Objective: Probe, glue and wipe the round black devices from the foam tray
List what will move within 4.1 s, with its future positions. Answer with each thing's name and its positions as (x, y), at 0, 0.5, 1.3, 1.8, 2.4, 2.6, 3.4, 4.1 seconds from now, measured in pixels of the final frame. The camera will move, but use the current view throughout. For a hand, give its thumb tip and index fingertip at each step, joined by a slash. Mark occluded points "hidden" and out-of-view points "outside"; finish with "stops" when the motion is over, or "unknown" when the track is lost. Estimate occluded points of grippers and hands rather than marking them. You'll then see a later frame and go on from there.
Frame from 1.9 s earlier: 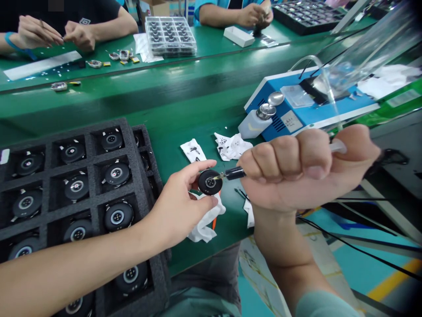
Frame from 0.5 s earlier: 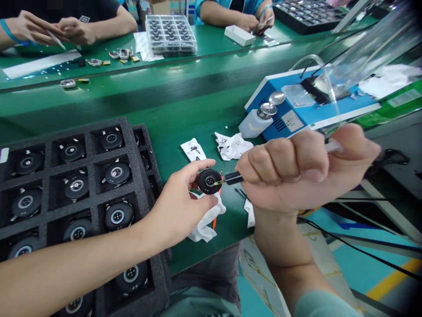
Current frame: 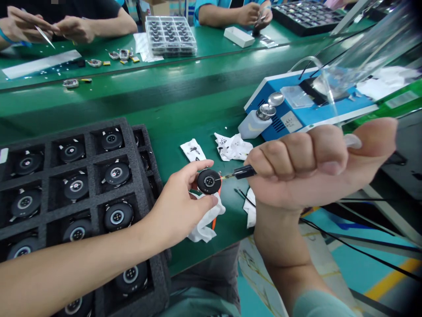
round black watch device: (209, 181) (209, 180) (210, 181) (209, 181) (210, 183) (210, 183) (209, 182) (141, 138)
black glue syringe with needle tip: (244, 172) (241, 174) (243, 172) (248, 169) (239, 167) (237, 167) (240, 166) (250, 141)
left hand: (220, 199)/(216, 163) (222, 198)/(213, 164) (224, 198)/(214, 164) (223, 198)/(215, 165) (221, 201)/(217, 165) (220, 200)/(217, 167) (220, 198)/(216, 165) (160, 187)/(149, 144)
right hand: (379, 115)/(329, 171) (363, 117)/(318, 170) (361, 107)/(322, 169) (362, 105)/(330, 165) (396, 130)/(310, 166) (398, 130)/(306, 167) (416, 126)/(318, 164) (275, 111)/(248, 133)

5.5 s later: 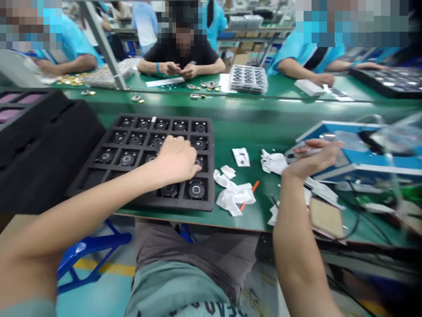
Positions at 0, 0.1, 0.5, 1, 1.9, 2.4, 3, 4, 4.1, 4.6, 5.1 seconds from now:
round black watch device: (199, 164) (199, 161) (220, 157) (235, 158) stops
black glue syringe with needle tip: (298, 153) (298, 148) (304, 151) (276, 134) (261, 146) (259, 147) stops
left hand: (202, 167)/(190, 164) (201, 165)/(190, 162) (224, 161)/(224, 157) (241, 164)/(238, 149) stops
right hand: (336, 147)/(304, 144) (329, 139)/(300, 142) (344, 136)/(315, 138) (413, 87)/(338, 132) (367, 123)/(312, 155) (342, 115)/(314, 156) (344, 116)/(313, 157) (334, 110)/(310, 156) (331, 110)/(310, 156) (336, 110)/(311, 158) (339, 112)/(312, 158)

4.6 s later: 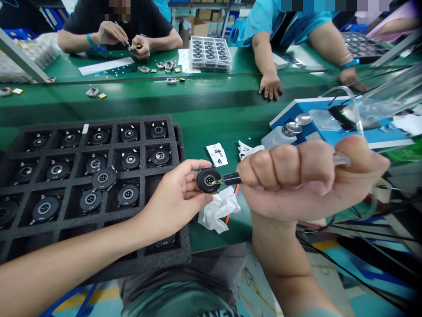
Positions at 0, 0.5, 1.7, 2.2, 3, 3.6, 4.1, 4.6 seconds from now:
black glue syringe with needle tip: (233, 179) (234, 180) (239, 179) (240, 177) (241, 176) stops
right hand: (375, 124)/(316, 192) (385, 130)/(317, 194) (402, 141)/(324, 198) (393, 138)/(323, 193) (395, 139)/(324, 191) (390, 136)/(328, 188) (397, 137)/(325, 187) (384, 137)/(330, 192)

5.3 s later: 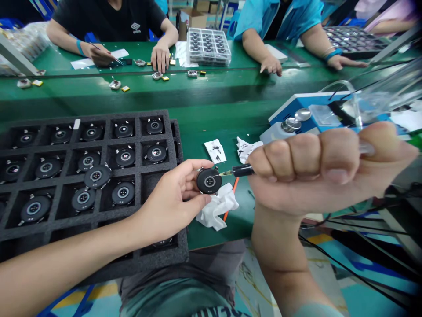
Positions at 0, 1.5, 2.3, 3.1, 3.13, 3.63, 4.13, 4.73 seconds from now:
round black watch device: (209, 181) (211, 181) (212, 181) (209, 179) (209, 179) (206, 179) (206, 175) (228, 179)
black glue syringe with needle tip: (243, 170) (238, 172) (236, 177) (239, 178) (239, 178) (246, 169) (262, 138) (280, 165)
black probe cable: hidden hidden hidden hidden hidden hidden (391, 234) (380, 250)
left hand: (214, 200)/(216, 170) (217, 201)/(219, 170) (218, 200)/(219, 170) (219, 197)/(215, 168) (219, 197)/(215, 168) (214, 198)/(210, 167) (224, 202)/(209, 163) (252, 206)/(226, 161)
right hand: outside/(329, 182) (396, 119)/(327, 186) (393, 118)/(325, 188) (412, 126)/(334, 188) (412, 127)/(334, 187) outside/(339, 177) (282, 119)/(267, 133) (337, 229)/(325, 227)

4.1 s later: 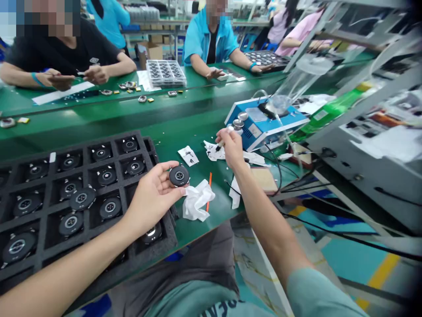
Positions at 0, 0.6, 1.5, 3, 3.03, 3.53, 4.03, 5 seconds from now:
round black watch device: (179, 175) (191, 173) (207, 174) (201, 166) (201, 166) (201, 167) (201, 167) (198, 171)
black glue syringe with needle tip: (223, 141) (240, 158) stops
black probe cable: (280, 180) (298, 197) hidden (239, 144) (238, 144) (239, 144) (239, 144) hidden
left hand: (194, 190)/(180, 167) (209, 186)/(190, 161) (216, 191)/(207, 168) (213, 174)/(202, 154) stops
right hand: (225, 126)/(221, 137) (283, 195)/(279, 197) unknown

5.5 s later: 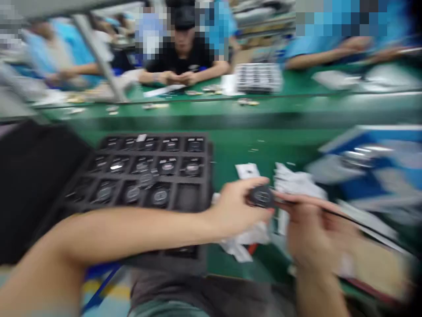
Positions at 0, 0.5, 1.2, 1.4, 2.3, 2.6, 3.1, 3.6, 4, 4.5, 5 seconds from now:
round black watch device: (261, 196) (269, 190) (270, 192) (271, 192) (271, 192) (271, 192) (268, 191) (264, 191) (263, 192) (264, 193) (270, 187)
black probe cable: hidden (401, 224) (398, 222) (398, 221) (397, 221) (397, 222) (393, 223) (380, 220) (353, 213) (342, 214) (404, 222)
left hand: (284, 222)/(276, 185) (296, 210)/(274, 174) (295, 209)/(276, 175) (295, 210)/(275, 175) (294, 211)/(274, 175) (294, 210)/(274, 175) (291, 209)/(273, 175) (287, 211)/(270, 176) (278, 207)/(271, 175) (274, 209)/(274, 178) (301, 207)/(269, 170)

